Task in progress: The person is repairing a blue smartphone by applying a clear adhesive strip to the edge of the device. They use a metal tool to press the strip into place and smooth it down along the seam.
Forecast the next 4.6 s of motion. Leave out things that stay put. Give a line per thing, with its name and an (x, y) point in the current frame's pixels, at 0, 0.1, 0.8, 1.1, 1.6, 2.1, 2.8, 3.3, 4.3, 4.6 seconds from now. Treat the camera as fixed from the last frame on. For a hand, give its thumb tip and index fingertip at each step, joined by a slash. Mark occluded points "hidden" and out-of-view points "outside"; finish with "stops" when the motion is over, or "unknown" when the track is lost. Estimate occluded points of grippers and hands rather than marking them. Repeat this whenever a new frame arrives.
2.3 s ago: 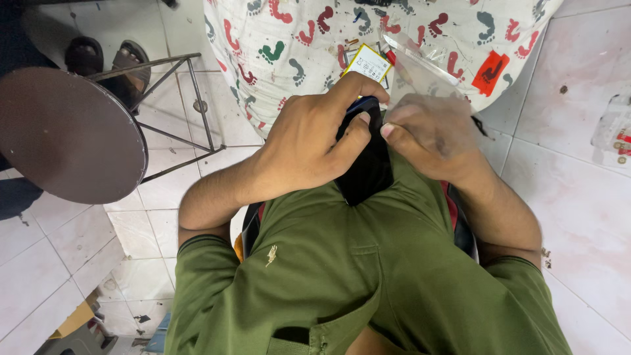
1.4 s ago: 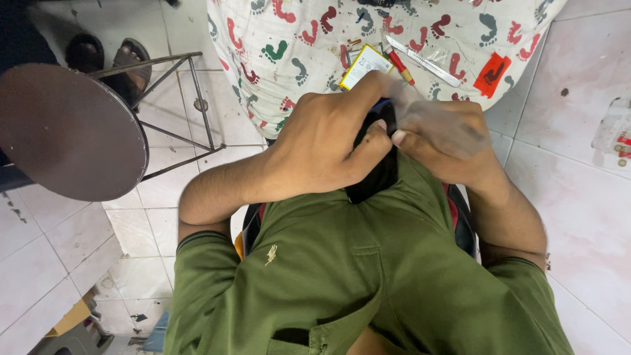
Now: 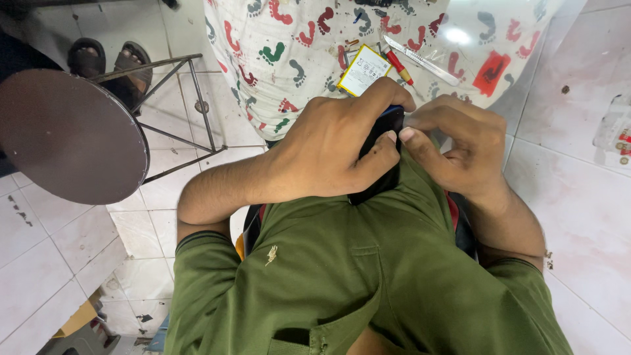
blue smartphone: (380, 156) (379, 158) (380, 161) (382, 164) (380, 165) (379, 162) (382, 162) (385, 163) (385, 168) (382, 171)
clear plastic sheet: (483, 64) (481, 64) (486, 92) (511, 102) (486, 81) (477, 62) (481, 57) (517, 70) (530, 223) (528, 265)
left hand: (392, 138)/(400, 103) (392, 141)/(401, 104) (393, 152)/(395, 114) (416, 134)/(404, 104) (407, 119)/(408, 106) (403, 119)/(400, 98) (401, 117)/(407, 95) (403, 116)/(412, 80) (385, 142)/(402, 130) (381, 134)/(393, 132)
right hand: (408, 129)/(413, 125) (411, 125)/(416, 118) (412, 125)/(420, 116) (419, 124)/(423, 110) (415, 125)/(413, 117) (412, 133)/(415, 130) (419, 122)/(414, 117) (418, 113)/(431, 110) (406, 168)/(420, 159) (396, 179)/(413, 170)

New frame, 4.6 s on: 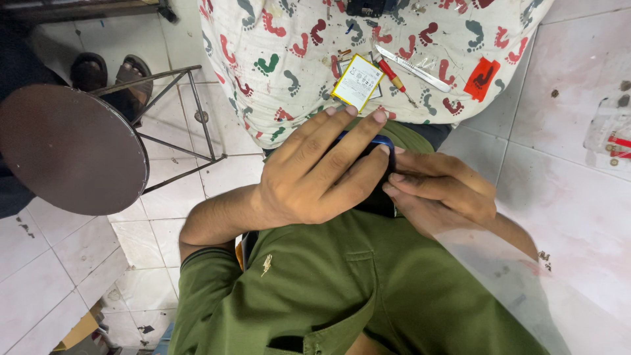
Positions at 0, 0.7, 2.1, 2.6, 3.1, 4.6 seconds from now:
blue smartphone: (369, 183) (365, 184) (392, 171) (396, 193) (393, 196) (393, 174)
clear plastic sheet: (513, 271) (507, 242) (532, 200) (496, 288) (500, 279) (447, 283)
left hand: (366, 147)/(377, 146) (361, 139)/(372, 135) (325, 139)/(368, 123) (387, 210)/(413, 117) (387, 223)/(412, 159) (396, 198)/(403, 119)
right hand: (386, 188)/(401, 180) (378, 182)/(390, 174) (411, 183)/(419, 169) (402, 209)/(415, 205) (422, 198)/(428, 189) (399, 181)/(418, 193)

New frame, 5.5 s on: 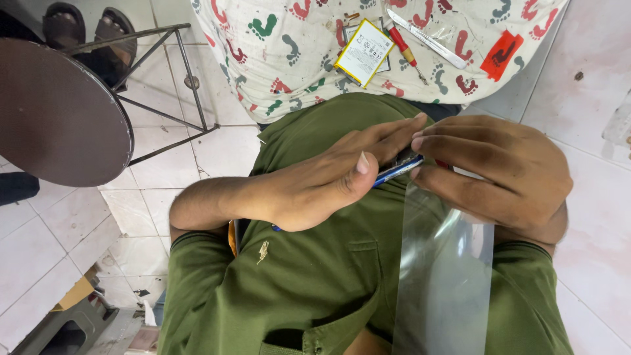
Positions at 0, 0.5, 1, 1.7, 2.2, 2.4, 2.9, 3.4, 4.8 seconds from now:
blue smartphone: (386, 173) (366, 182) (365, 173) (369, 172) (352, 189) (353, 188) (354, 179) (345, 184) (268, 131)
clear plastic sheet: (446, 271) (448, 279) (443, 276) (432, 267) (414, 271) (415, 270) (427, 264) (446, 253) (436, 262)
left hand: (364, 167)/(415, 123) (356, 208)/(403, 135) (357, 196)/(404, 129) (380, 168)/(401, 124) (366, 152)/(393, 116) (360, 150)/(390, 112) (351, 143)/(388, 107) (368, 176)/(411, 126) (168, 140)/(266, 168)
right hand: (413, 174)/(416, 167) (393, 190)/(407, 180) (400, 176)/(411, 169) (396, 163)/(409, 158) (399, 176)/(402, 170) (402, 176)/(409, 167) (404, 169)/(403, 161) (397, 166)/(401, 165) (399, 197)/(420, 202)

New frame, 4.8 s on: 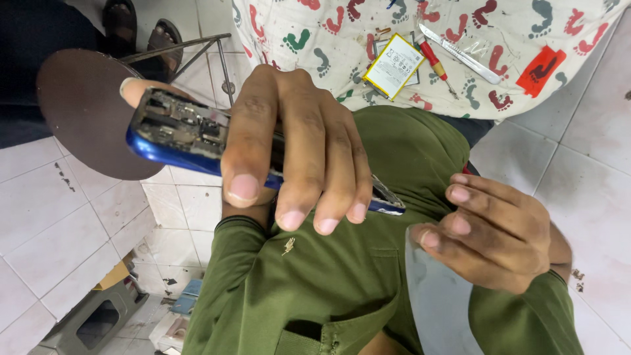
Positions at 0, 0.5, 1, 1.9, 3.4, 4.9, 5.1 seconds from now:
blue smartphone: (261, 153) (295, 227) (301, 223) (309, 223) (309, 223) (318, 222) (310, 223)
clear plastic sheet: (442, 296) (433, 287) (430, 281) (432, 278) (445, 271) (445, 275) (443, 276)
left hand: (169, 156)/(251, 191) (263, 289)/(270, 294) (267, 285)/(278, 292) (157, 230)/(294, 292) (160, 232)/(298, 286) (173, 221)/(312, 278) (165, 223)/(299, 282)
right hand: (410, 221)/(429, 229) (411, 227)/(426, 239) (407, 221)/(419, 231) (418, 230)/(417, 229) (419, 217)/(423, 209) (421, 223)/(428, 212) (426, 223)/(431, 212)

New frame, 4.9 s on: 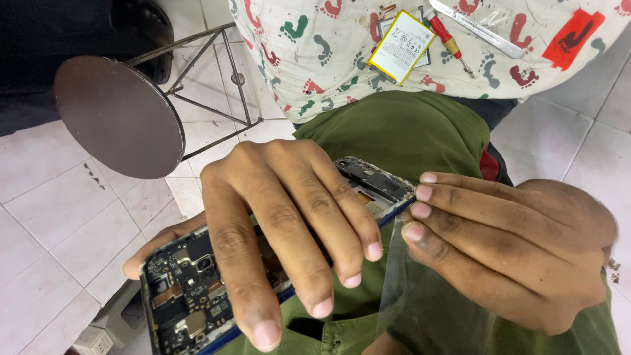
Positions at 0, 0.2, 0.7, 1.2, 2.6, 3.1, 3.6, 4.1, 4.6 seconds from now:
blue smartphone: (271, 254) (263, 256) (256, 258) (246, 233) (268, 247) (264, 242) (271, 219) (282, 205) (278, 198)
clear plastic sheet: (431, 301) (429, 301) (421, 306) (420, 312) (392, 320) (392, 319) (388, 317) (389, 313) (379, 298)
left hand: (95, 273)/(255, 329) (89, 275)/(241, 335) (140, 295)/(221, 334) (195, 291)/(198, 283) (220, 312)/(252, 314) (228, 318)/(241, 318) (240, 268)/(252, 276) (159, 216)/(263, 250) (172, 203)/(280, 219)
right hand: (405, 238)/(410, 227) (412, 236)/(414, 225) (397, 249)/(400, 249) (397, 250)/(401, 257) (389, 272)/(372, 240) (411, 296)/(381, 244) (365, 240)/(359, 237) (373, 229)/(374, 228) (371, 222)/(364, 218)

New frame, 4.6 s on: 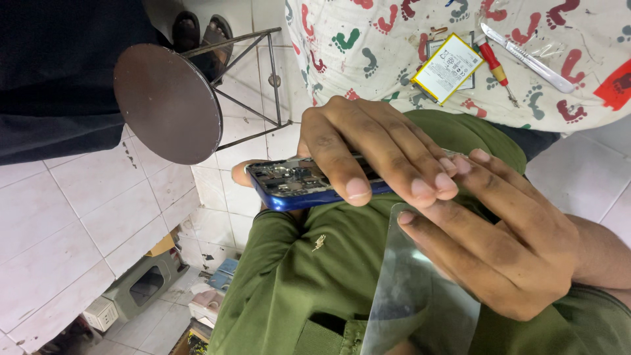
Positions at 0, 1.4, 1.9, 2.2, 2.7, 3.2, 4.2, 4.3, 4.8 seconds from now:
blue smartphone: (345, 179) (443, 183) (378, 124) (375, 120) (376, 134) (391, 161) (437, 200) (437, 200) (444, 213)
clear plastic sheet: (419, 291) (544, 315) hidden hidden hidden hidden hidden hidden hidden
metal scalpel: (527, 58) (527, 58) (527, 58) (534, 39) (539, 205) (553, 262) (563, 280) (562, 279) (557, 288)
left hand: (239, 172)/(354, 194) (410, 193)/(471, 148) (332, 76)/(423, 87) (328, 71)/(422, 78) (326, 63)/(431, 63) (375, 104)/(466, 117) (413, 195)/(468, 183) (412, 195)/(467, 183) (418, 208)/(471, 203)
right hand: (416, 220)/(413, 213) (468, 234)/(476, 223) (571, 23)/outside (516, 48)/(525, 33) (591, 156)/(581, 142) (525, 260)/(519, 211) (481, 248)/(496, 240) (484, 253)/(495, 238) (475, 258)/(490, 248)

